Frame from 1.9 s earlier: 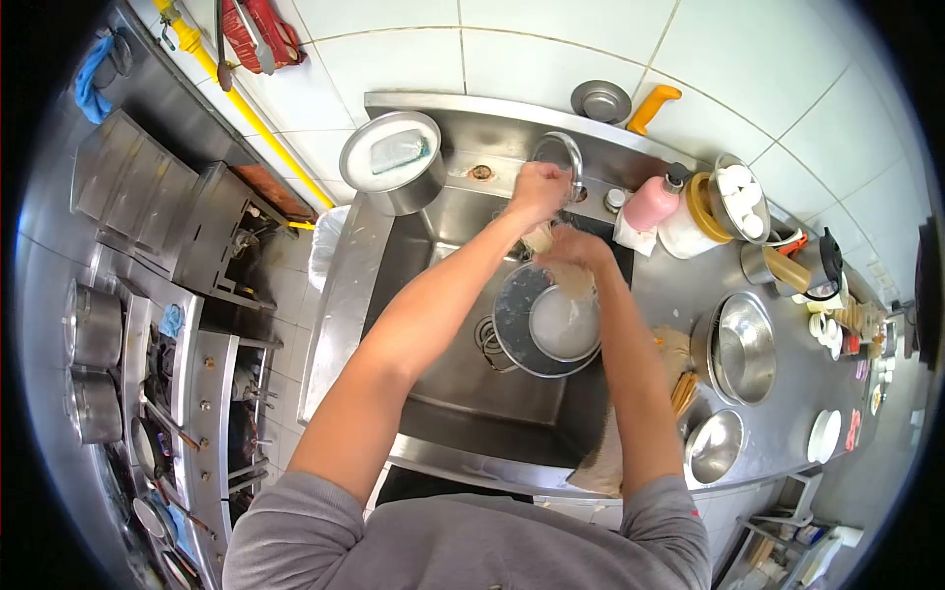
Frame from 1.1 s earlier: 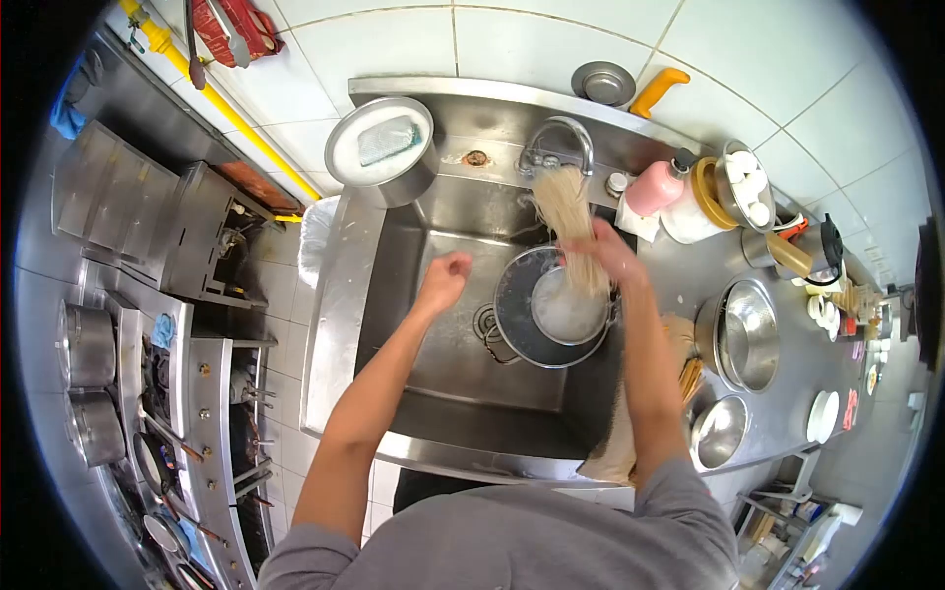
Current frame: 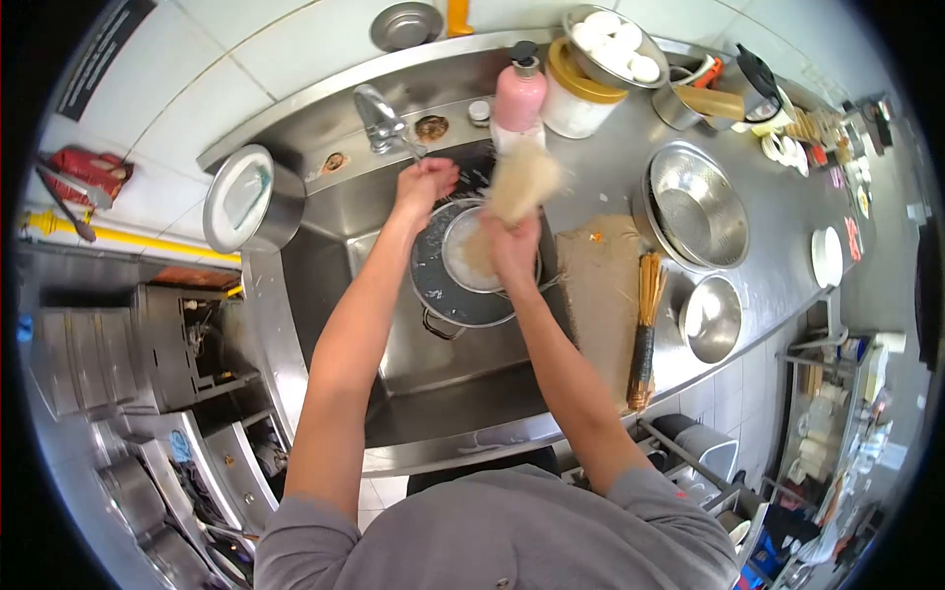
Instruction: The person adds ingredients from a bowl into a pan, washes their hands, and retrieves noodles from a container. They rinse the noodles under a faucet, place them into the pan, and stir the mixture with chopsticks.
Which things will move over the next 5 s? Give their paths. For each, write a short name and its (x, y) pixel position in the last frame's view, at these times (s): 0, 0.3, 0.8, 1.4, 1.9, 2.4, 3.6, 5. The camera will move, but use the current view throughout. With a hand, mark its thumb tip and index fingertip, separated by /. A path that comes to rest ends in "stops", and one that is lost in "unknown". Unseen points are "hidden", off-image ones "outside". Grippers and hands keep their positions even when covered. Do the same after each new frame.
bundle of pale noodles: (512, 199) (530, 228) (406, 185) (425, 146) (426, 139) (422, 274) (340, 380) (217, 494)
left hand: (445, 170)/(447, 167) (448, 138)/(447, 156) (385, 145)/(398, 154) (388, 140)/(412, 147) (338, 215)/(340, 218) (284, 490)/(290, 494) (304, 546)/(291, 541) (295, 559)/(297, 553)
right hand: (481, 213)/(496, 194) (504, 236)/(520, 221) (407, 203)/(405, 190) (424, 163)/(427, 142) (430, 132)/(439, 105) (431, 255)/(439, 220) (327, 338)/(321, 312) (211, 423)/(200, 401)

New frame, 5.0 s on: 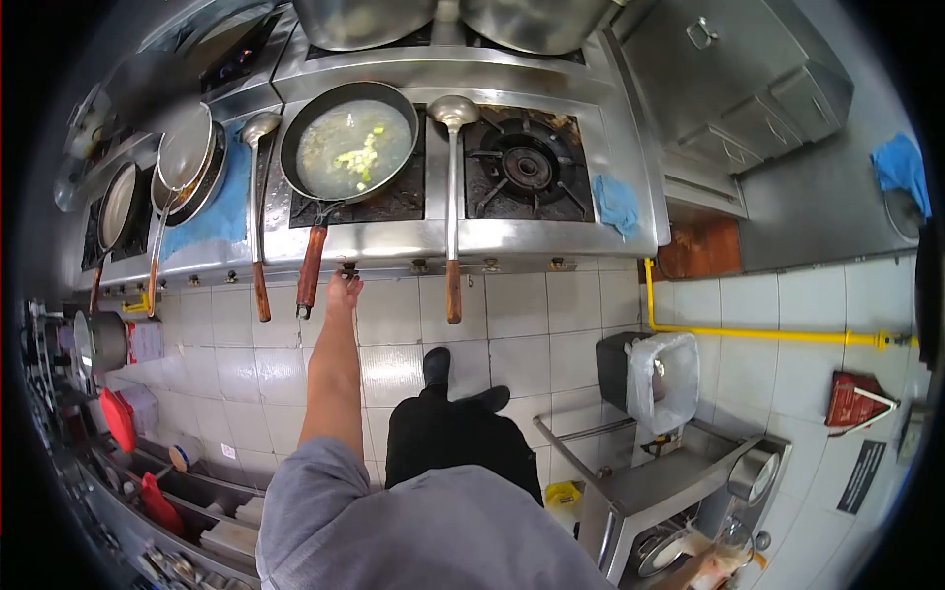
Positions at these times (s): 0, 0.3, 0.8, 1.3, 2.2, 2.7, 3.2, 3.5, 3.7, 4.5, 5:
bundle of pale noodles: (715, 555) (738, 563) (700, 564) (691, 570) (812, 447) (415, 62) (339, 147) (331, 153) stops
left hand: (338, 268)/(345, 268) (355, 320)/(353, 327) (401, 383)/(402, 386) (424, 406)/(419, 406) (298, 470)/(299, 472) (307, 519)/(311, 523) (335, 523)/(338, 525) (344, 518)/(347, 520) (327, 518)/(331, 520) (359, 522)/(361, 523) (328, 537)/(329, 535)
right hand: (719, 496)/(733, 497) (742, 553)/(750, 557) (705, 559)/(706, 563) (696, 565)/(697, 568) (819, 442)/(823, 426) (389, 53)/(415, 37) (341, 116)/(356, 102) (362, 149)/(370, 146) (324, 83)/(327, 82) (330, 123)/(325, 120) (288, 154)/(239, 144)

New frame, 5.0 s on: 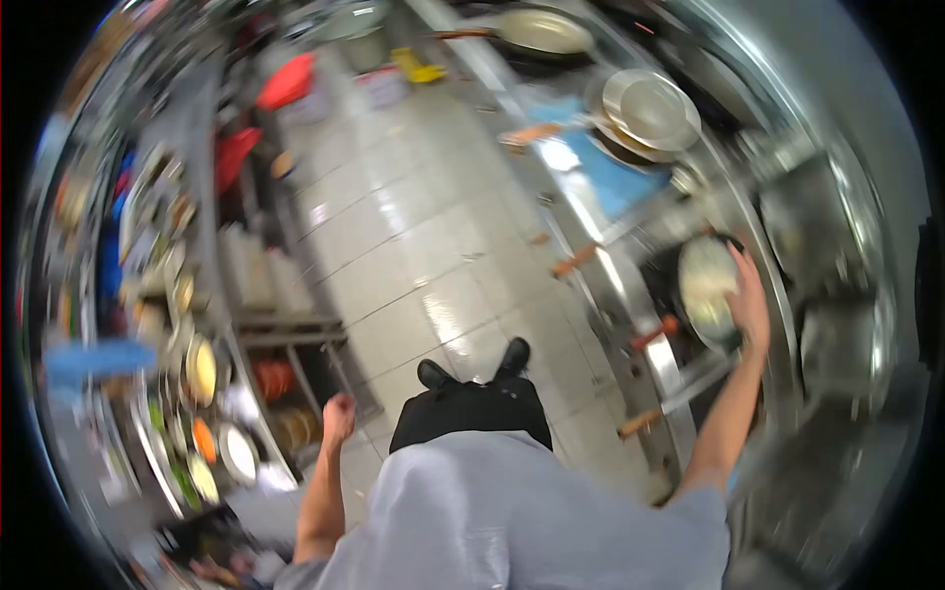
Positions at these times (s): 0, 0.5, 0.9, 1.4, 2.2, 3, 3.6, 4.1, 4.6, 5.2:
pair of long wooden chopsticks: hidden (114, 382) (114, 382) (114, 382) (114, 382) (114, 382) (114, 382) (114, 382) (109, 388) (117, 293)
blue towel: (100, 358) (100, 358) (100, 358) (100, 358) (103, 360) (99, 341) (72, 332) (75, 340) stops
blue towel: (66, 398) (66, 398) (66, 398) (66, 398) (66, 398) (66, 398) (55, 388) (89, 401) (91, 451) (80, 383)
left hand: (351, 404)/(351, 401) (328, 363)/(323, 344) (177, 358)/(170, 353) (128, 366)/(131, 372) (102, 359)/(110, 347) (96, 341)/(91, 339) (51, 395)/(57, 399) (98, 424)/(105, 427) (98, 496)/(97, 497) (144, 428)/(144, 424)
right hand: (731, 291)/(733, 246) (342, 320)/(334, 281) (241, 312)/(255, 305) (131, 290)/(141, 301) (97, 331)/(99, 335) (92, 332)/(90, 336) (49, 325)/(54, 326) (81, 327)/(72, 320) (110, 397)/(93, 385) (92, 267)/(90, 267)

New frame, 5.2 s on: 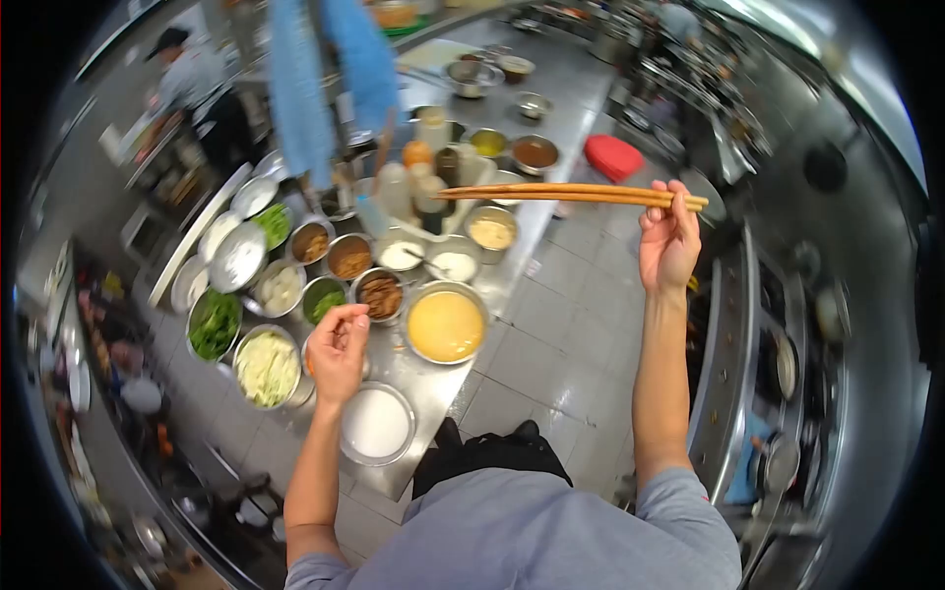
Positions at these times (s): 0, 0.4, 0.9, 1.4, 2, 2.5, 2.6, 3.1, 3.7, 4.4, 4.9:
pair of long wooden chopsticks: (573, 193) (716, 464) outside outside outside (742, 589) (744, 588) outside outside (740, 589) outside
left hand: (363, 320)/(366, 313) (669, 469)/(686, 457) outside (689, 526)/(703, 515) (709, 491)/(710, 483) (630, 432)/(626, 430) (621, 431)/(616, 429) (660, 474)/(656, 472) (639, 465)/(634, 463) stops
right hand: (685, 198)/(674, 184) (731, 477)/(728, 471) outside outside outside (743, 589)/(740, 589) (744, 586)/(742, 585) outside outside (741, 587)/(739, 585) outside/(736, 589)

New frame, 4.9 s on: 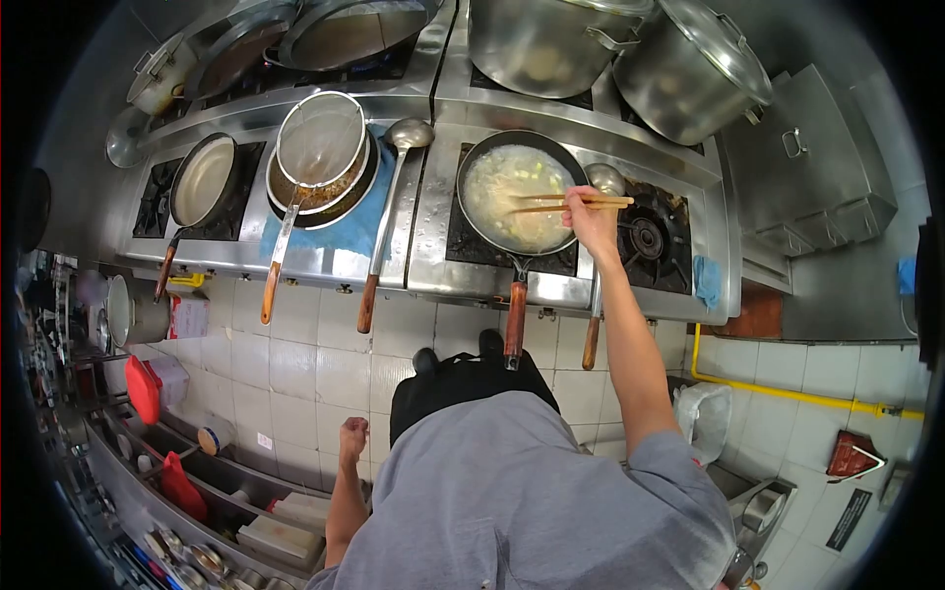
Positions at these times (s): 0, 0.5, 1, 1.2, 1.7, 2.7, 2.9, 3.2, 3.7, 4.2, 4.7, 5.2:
bundle of pale noodles: (515, 201) (518, 192) (513, 191) (518, 192) (521, 205) (521, 210) (528, 212) (524, 209) (527, 202) (543, 161) (526, 201) (522, 202)
pair of long wooden chopsticks: (573, 202) (607, 176) (564, 189) (581, 177) (581, 204) (587, 225) (602, 234) (601, 239) (584, 222) (655, 173) (627, 238) (574, 210)
left hand: (364, 421)/(365, 421) (368, 435)/(369, 435) (366, 432)/(366, 432) (371, 440)/(371, 440) (370, 440)/(370, 441) (363, 436)/(364, 437) (351, 431)/(353, 430) (333, 432)/(335, 432) (365, 469)/(366, 469) (398, 478)/(398, 478) (369, 468)/(369, 467) (359, 475)/(360, 475)
right hand: (570, 192)/(566, 194) (603, 166)/(603, 166) (554, 182)/(554, 184) (570, 169)/(568, 172) (569, 199)/(567, 202) (577, 215)/(574, 217) (595, 223)/(592, 225) (597, 230)/(594, 226) (590, 209)/(582, 209) (674, 169)/(661, 162) (624, 225)/(618, 224) (571, 197)/(567, 202)

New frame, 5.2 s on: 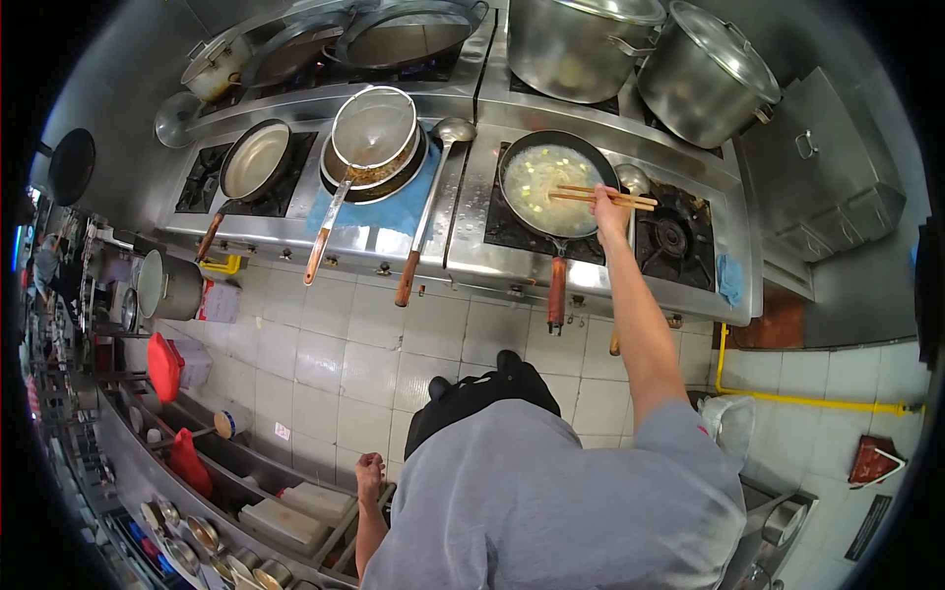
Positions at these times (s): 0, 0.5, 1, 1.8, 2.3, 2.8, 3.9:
bundle of pale noodles: (555, 196) (550, 160) (577, 145) (556, 196) stops
pair of long wooden chopsticks: (602, 196) (619, 185) (673, 162) (609, 192) (625, 202) (597, 175) (623, 207)
left hand: (378, 455)/(379, 455) (393, 470)/(393, 470) (385, 445)/(386, 447) (390, 457)/(391, 458) (397, 471)/(398, 472) (385, 457)/(386, 458) (389, 456)/(389, 457)
right hand: (600, 184)/(596, 189) (631, 177)/(620, 173) (689, 157)/(677, 148) (601, 182)/(601, 185) (619, 193)/(617, 195) (592, 166)/(590, 168) (622, 195)/(618, 195)

